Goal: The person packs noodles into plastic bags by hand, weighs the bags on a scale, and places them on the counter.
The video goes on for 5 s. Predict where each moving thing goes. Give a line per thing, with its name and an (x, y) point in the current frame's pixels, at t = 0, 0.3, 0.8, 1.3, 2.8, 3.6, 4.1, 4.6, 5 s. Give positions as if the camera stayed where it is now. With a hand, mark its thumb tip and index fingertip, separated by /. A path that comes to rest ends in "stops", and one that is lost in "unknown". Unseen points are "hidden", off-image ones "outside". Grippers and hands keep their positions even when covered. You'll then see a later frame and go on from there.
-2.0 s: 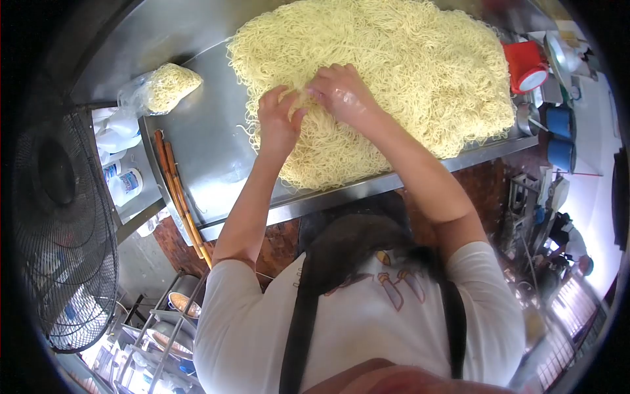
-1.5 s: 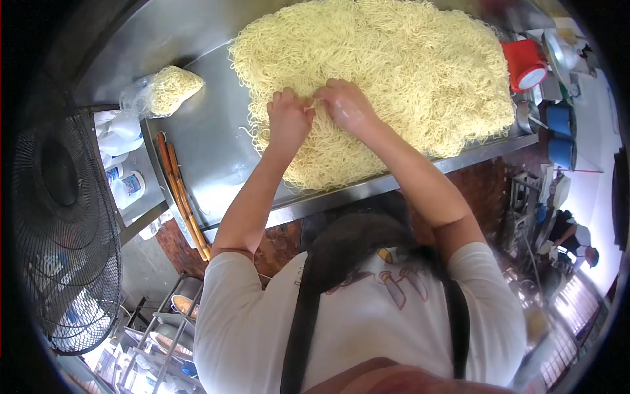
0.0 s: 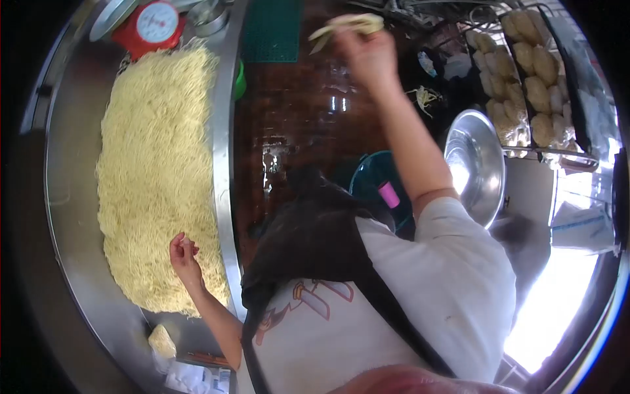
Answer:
clear plastic bag: hidden hidden hidden hidden outside (264, 307) (264, 342) (233, 360) (198, 350)
handful of yellow noodles: hidden hidden hidden hidden hidden hidden hidden (136, 334) (131, 377)
left hand: (186, 238)/(183, 233) (203, 211)/(198, 205) (169, 211)/(164, 208) (166, 191)/(163, 193) (175, 98)/(174, 107) (277, 331)/(272, 332) (278, 361)/(278, 359) (239, 367)/(237, 368) (183, 360)/(183, 362)
right hand: (342, 29)/(342, 26) (404, 54)/(409, 53) (202, 105)/(196, 100) outside outside (207, 267)/(190, 287) (163, 305)/(154, 316) (126, 338)/(114, 331) (120, 380)/(111, 379)

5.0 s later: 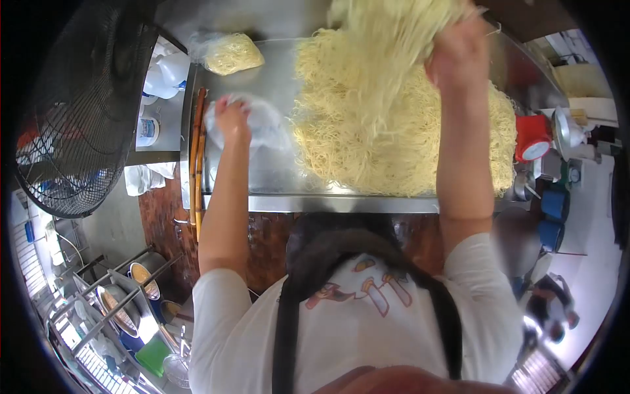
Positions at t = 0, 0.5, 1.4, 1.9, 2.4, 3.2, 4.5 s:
clear plastic bag: (258, 133) (377, 77) (399, 83) (264, 110) (265, 104) (268, 117) (249, 129)
handful of yellow noodles: (394, 39) (316, 82) (344, 92) hidden hidden hidden hidden
left hand: (239, 101)/(229, 95) (288, 125)/(293, 118) (336, 127)/(326, 129) (273, 132)/(271, 132) (276, 139)/(274, 139) (296, 144)/(296, 139) (253, 149)/(245, 130)
right hand: (419, 15)/outside (313, 106)/(308, 71) (335, 104)/(333, 73) (321, 129)/(311, 110) (312, 126)/(302, 105) (266, 118)/(263, 98) (367, 102)/(351, 89)

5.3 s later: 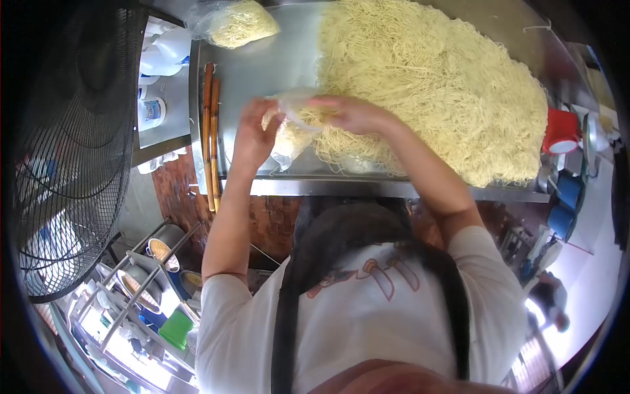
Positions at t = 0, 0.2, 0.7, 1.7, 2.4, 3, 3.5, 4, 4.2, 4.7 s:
clear plastic bag: (289, 128) (291, 131) (296, 172) (259, 128) (292, 134) (295, 136) (298, 132) (297, 140) (296, 139) (365, 159)
left hand: (289, 114)/(285, 101) (317, 122)/(315, 99) (288, 156)/(291, 132) (288, 155)/(269, 146) (258, 120)/(268, 126) (259, 124)/(271, 126) (327, 131)/(322, 123) (270, 161)/(262, 147) (276, 154)/(277, 144) (331, 154)/(341, 145)
right hand: (326, 120)/(312, 102) (368, 125)/(360, 98) (355, 94)/(344, 69) (318, 117)/(306, 105) (327, 135)/(313, 114) (329, 136)/(316, 112) (342, 106)/(333, 98) (417, 62)/(410, 47) (333, 127)/(317, 98) (415, 136)/(399, 127)

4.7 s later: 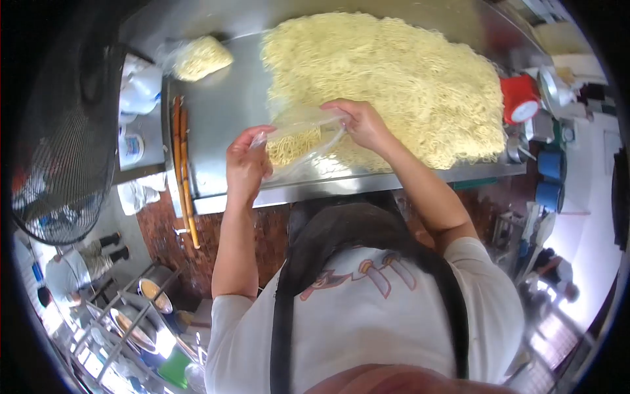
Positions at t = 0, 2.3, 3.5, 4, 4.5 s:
clear plastic bag: (298, 141) (579, 147) (483, 187) (479, 186) (478, 180)
small bunch of loose noodles: hidden hidden hidden (454, 171) (519, 150)
left hand: (264, 138)/(272, 130) (592, 120)/(587, 122) (477, 169)/(475, 171) (471, 166)/(468, 166) (467, 163)/(464, 161)
right hand: (344, 116)/(326, 110) (596, 149)/(595, 143) (461, 173)/(454, 164) (462, 169)/(457, 163) (526, 142)/(523, 136)

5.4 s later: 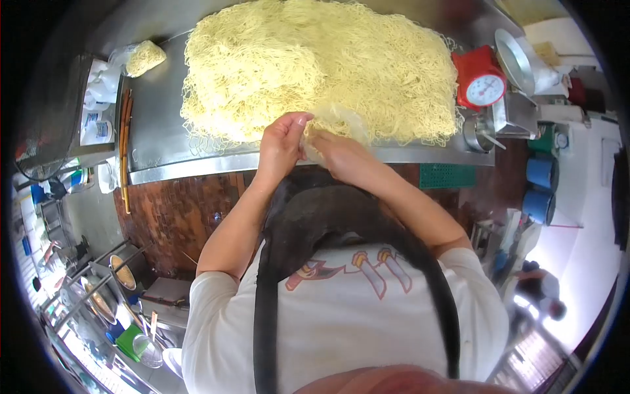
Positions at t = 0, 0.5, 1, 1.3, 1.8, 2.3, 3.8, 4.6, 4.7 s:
clear plastic bag: (337, 130) (337, 130) (332, 133) (330, 137) (336, 137) (303, 151) (359, 11) (535, 76) (535, 76)
left hand: (303, 119)/(312, 121) (299, 120)/(308, 120) (302, 121)/(300, 129) (307, 124)/(293, 129) (318, 120)/(316, 130) (281, 120)/(292, 131) outside (554, 39)/(551, 39) (554, 40)/(550, 38)
right hand: (326, 147)/(320, 137) (357, 85)/(351, 88) (413, 18)/(411, 17) (382, 95)/(370, 79) (380, 94)/(377, 99) outside (424, 123)/(423, 110) (481, 162)/(479, 152) (481, 163)/(479, 153)

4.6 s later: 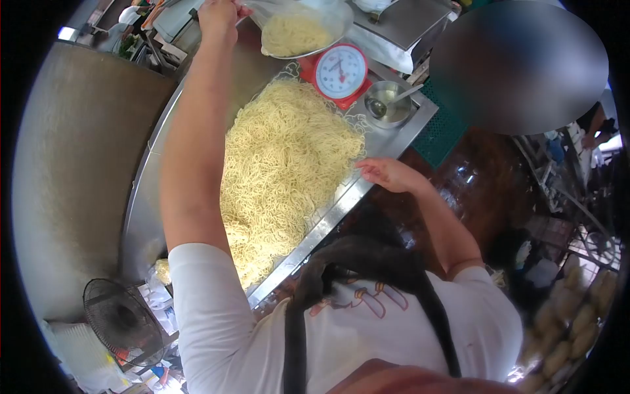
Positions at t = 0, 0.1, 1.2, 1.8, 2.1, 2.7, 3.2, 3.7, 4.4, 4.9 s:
clear plastic bag: (295, 30) (298, 29) (186, 159) (165, 310) (165, 301) (174, 287) stops
left hand: outside outside (107, 156)/(119, 152) (133, 315)/(136, 315) (141, 312)/(145, 312) (148, 282)/(147, 281) (206, 250)/(207, 242) (266, 209)/(265, 206) (275, 207)/(273, 206) (282, 201)/(284, 197)
right hand: (365, 177)/(358, 167) (367, 177)/(360, 167) (315, 214)/(311, 203) (235, 268)/(232, 260) (237, 271)/(236, 262) (252, 268)/(249, 259) (287, 95)/(290, 88) outside outside outside

